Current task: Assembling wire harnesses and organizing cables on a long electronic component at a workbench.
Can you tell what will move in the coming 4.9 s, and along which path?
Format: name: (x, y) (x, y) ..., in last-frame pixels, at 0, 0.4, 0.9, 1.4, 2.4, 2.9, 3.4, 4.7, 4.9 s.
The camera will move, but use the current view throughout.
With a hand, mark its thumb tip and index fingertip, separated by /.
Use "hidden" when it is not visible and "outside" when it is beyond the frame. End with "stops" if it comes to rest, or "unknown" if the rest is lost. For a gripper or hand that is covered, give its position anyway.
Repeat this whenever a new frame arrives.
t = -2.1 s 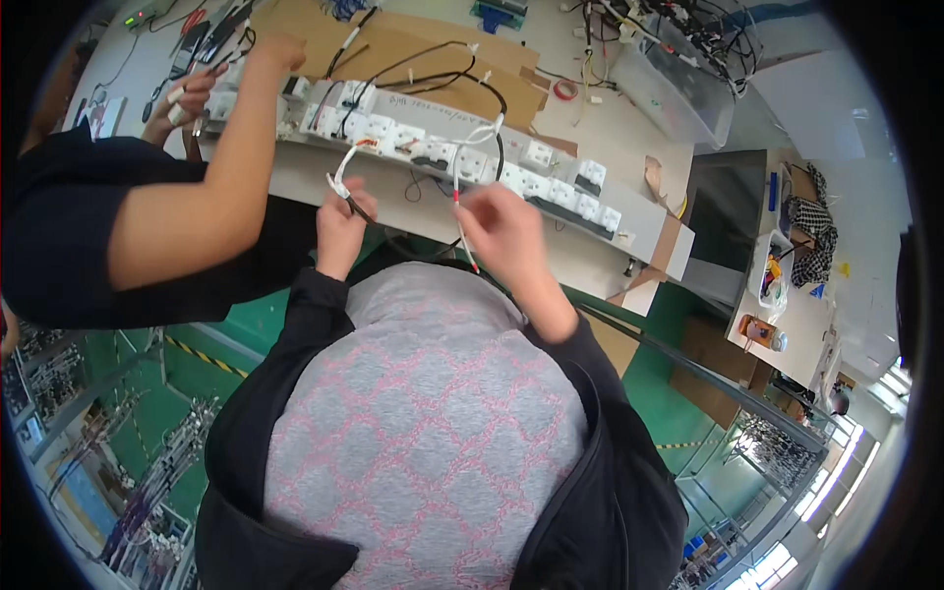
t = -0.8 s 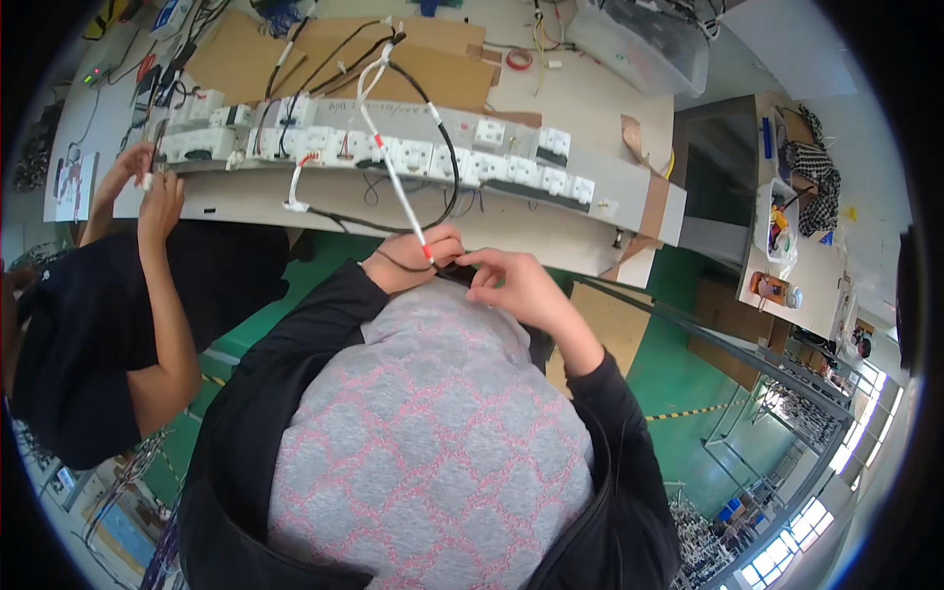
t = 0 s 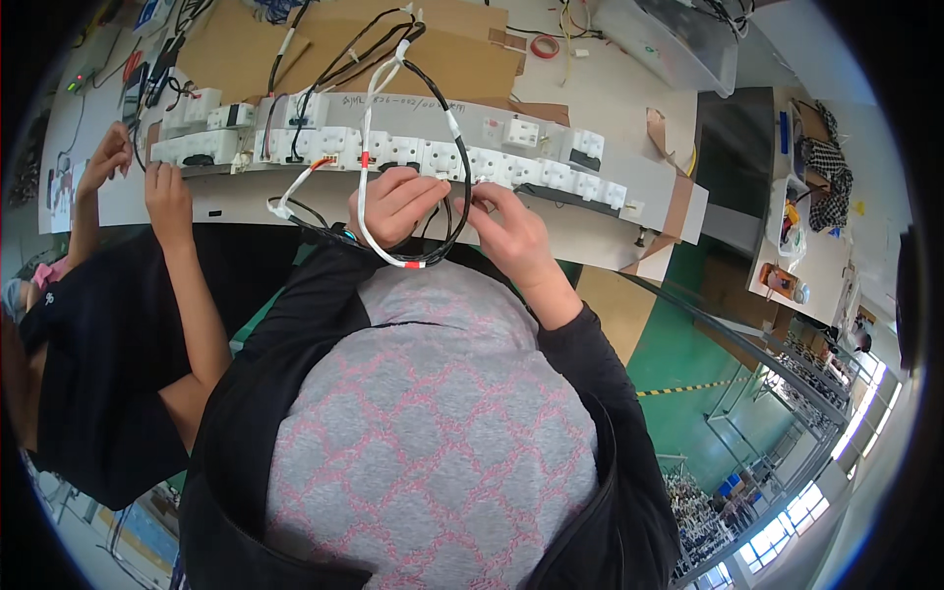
black and white wire harness with red tape marks: (401, 55) (407, 51) (395, 46) (399, 49) (405, 45) (426, 73) (426, 73) (440, 69) (426, 67)
left hand: (423, 198)/(441, 181) (429, 199)/(443, 185) (430, 181)/(441, 174) (435, 174)/(440, 163) (429, 183)/(440, 148) (426, 174)/(426, 150) (477, 260)/(490, 259) (530, 287)/(531, 268) (524, 176)/(528, 173)
right hand: (480, 210)/(461, 203) (478, 211)/(461, 202) (489, 201)/(476, 191) (489, 180)/(478, 156) (487, 179)/(482, 145) (492, 192)/(492, 166) (462, 287)/(456, 258) (564, 278)/(564, 260) (560, 204)/(562, 190)

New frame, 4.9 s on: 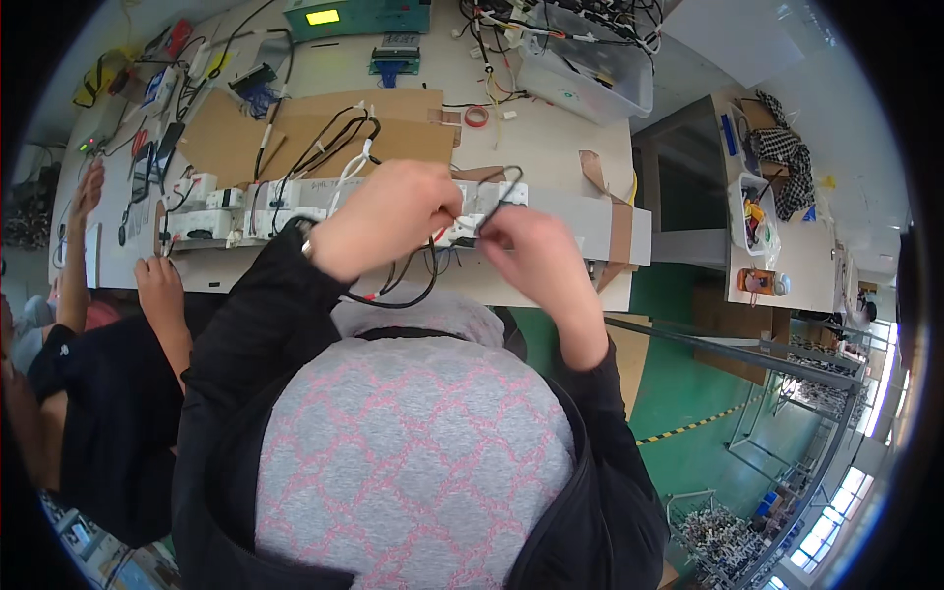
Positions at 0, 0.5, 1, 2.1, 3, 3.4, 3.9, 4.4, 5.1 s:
black and white wire harness with red tape marks: (367, 149) (349, 158) (349, 159) (357, 166) (365, 153) (368, 150) (381, 144) (389, 145) (391, 145)
left hand: (443, 224)/(447, 221) (438, 181)/(443, 176) (437, 178)/(442, 174) (447, 203)/(444, 185) (453, 198)/(447, 178) (448, 191)/(442, 174) (450, 224)/(448, 208) (374, 277)/(371, 270) outside
right hand: (483, 243)/(482, 231) (465, 198)/(473, 192) (448, 208)/(463, 195) (459, 191)/(472, 184) (462, 193)/(460, 187) (457, 196)/(461, 188) (459, 183)/(468, 184) stops

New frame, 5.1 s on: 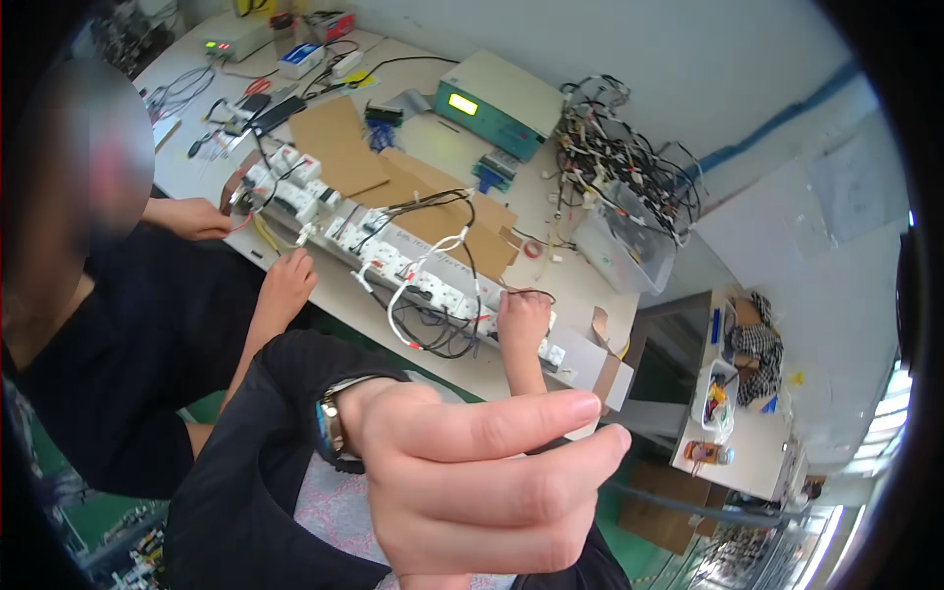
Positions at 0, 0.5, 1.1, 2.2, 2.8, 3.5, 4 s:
left hand: (562, 493)/(552, 488) outside/(556, 521) (521, 571)/(523, 526) (451, 367)/(447, 360) (428, 362)/(427, 363) (417, 363)/(421, 360) (324, 189)/(320, 175)

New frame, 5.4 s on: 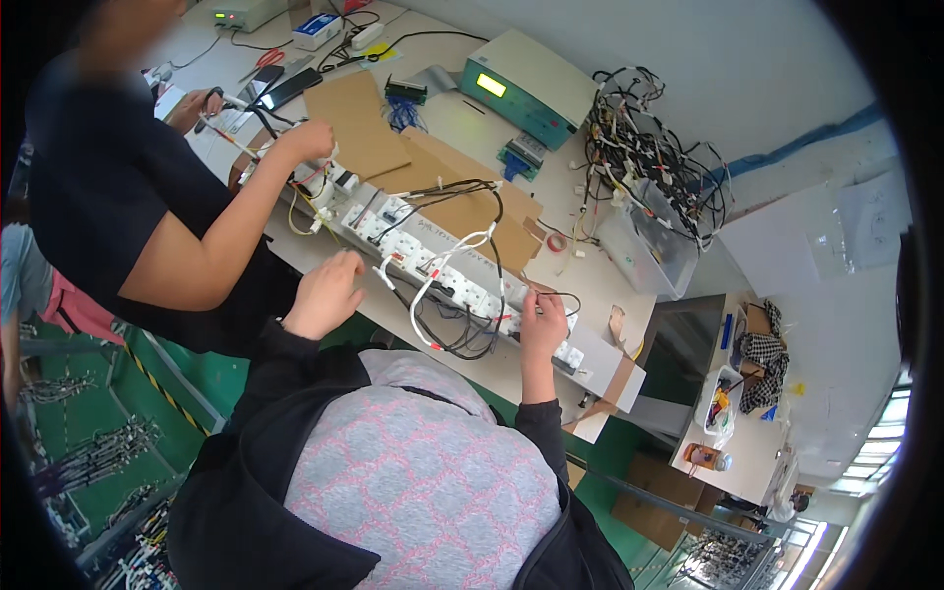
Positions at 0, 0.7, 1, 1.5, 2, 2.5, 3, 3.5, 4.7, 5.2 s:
black and white wire harness with red tape marks: (490, 232) (493, 231) (493, 231) (490, 230) (490, 230) (492, 227) (439, 290) (448, 319) (448, 286) (457, 279)
left hand: (364, 294)/(356, 277) (368, 238)/(368, 248) (371, 232)/(384, 249) (363, 275)/(362, 271) (406, 248)/(365, 198) (409, 234)/(400, 225) (325, 287)/(366, 303) (401, 417)/(406, 400) (317, 204)/(330, 220) (321, 243)/(333, 257)
right hand: (531, 293)/(533, 295) (533, 296)/(533, 295) (533, 298)/(537, 295) (587, 386)/(606, 382) (599, 370)/(614, 365) (513, 282)/(524, 282) (469, 344)/(464, 320) (551, 332)/(547, 329) (437, 370)/(437, 353) (440, 361)/(436, 353)

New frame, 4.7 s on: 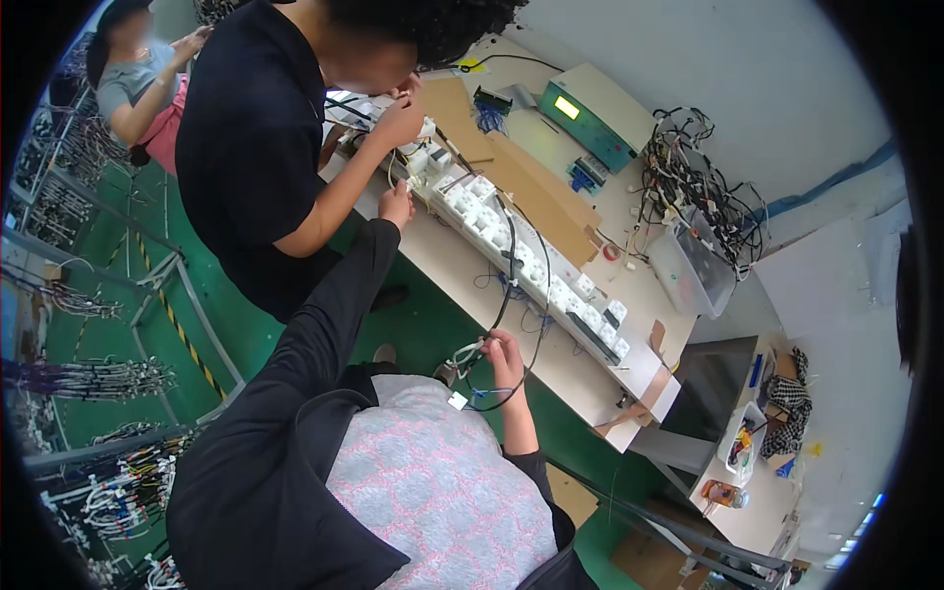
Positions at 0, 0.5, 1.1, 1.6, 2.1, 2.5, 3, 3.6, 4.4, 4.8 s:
black and white wire harness with red tape marks: (512, 273) (522, 266) (531, 260) (525, 252) (526, 245) (522, 240) (517, 238) (518, 242) (532, 191) (501, 207)
left hand: (401, 179)/(410, 197) (400, 213)/(407, 229) (426, 270)/(426, 261) (442, 187)/(431, 165) (430, 165)/(423, 142) (449, 170)/(445, 163) (451, 160)/(443, 157) (443, 158)/(433, 154) (388, 211)/(382, 197) (438, 152)/(467, 177)
right hand: (492, 342)/(492, 330) (495, 335)/(491, 331) (567, 309)/(516, 303) (546, 320)/(508, 316) (547, 317)/(512, 315) (540, 310)/(508, 309) (529, 316)/(503, 312) (531, 319)/(509, 314) (592, 321)/(567, 320) (447, 391)/(442, 390)

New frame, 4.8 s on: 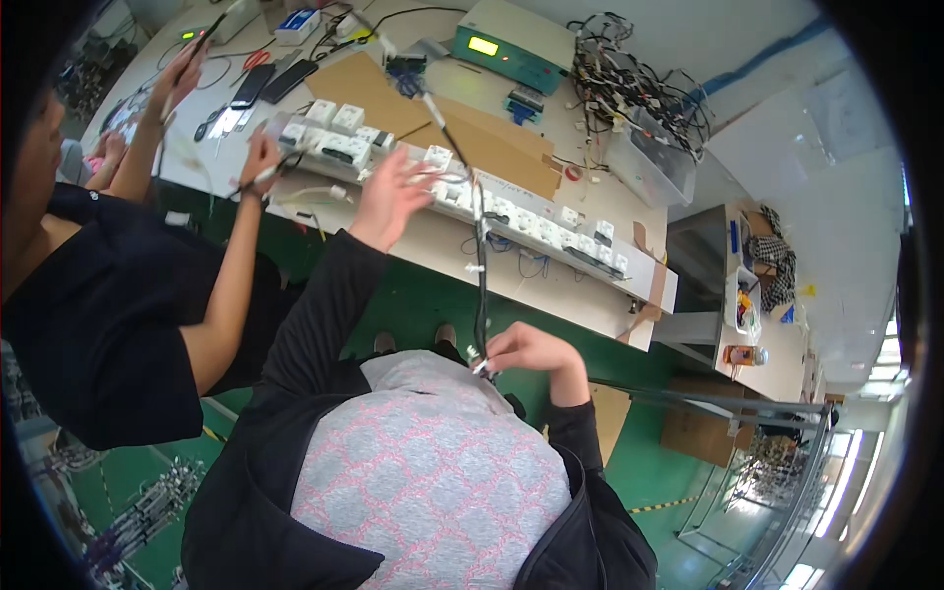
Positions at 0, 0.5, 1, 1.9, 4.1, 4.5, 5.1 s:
black and white wire harness with red tape marks: (469, 174) (432, 175) (419, 177) (437, 334) (663, 561) hidden hidden
left hand: (387, 142)/(422, 155) (404, 88)/(417, 130) (403, 178)/(410, 182) (620, 383)/(602, 398) (573, 399)/(580, 388) (585, 388)/(590, 379) (345, 228)/(301, 238)
right hand: (490, 369)/(484, 369) (494, 380)/(481, 376) (579, 352)/(555, 352) (628, 321)/(635, 321) outside outside (487, 277)/(487, 248)

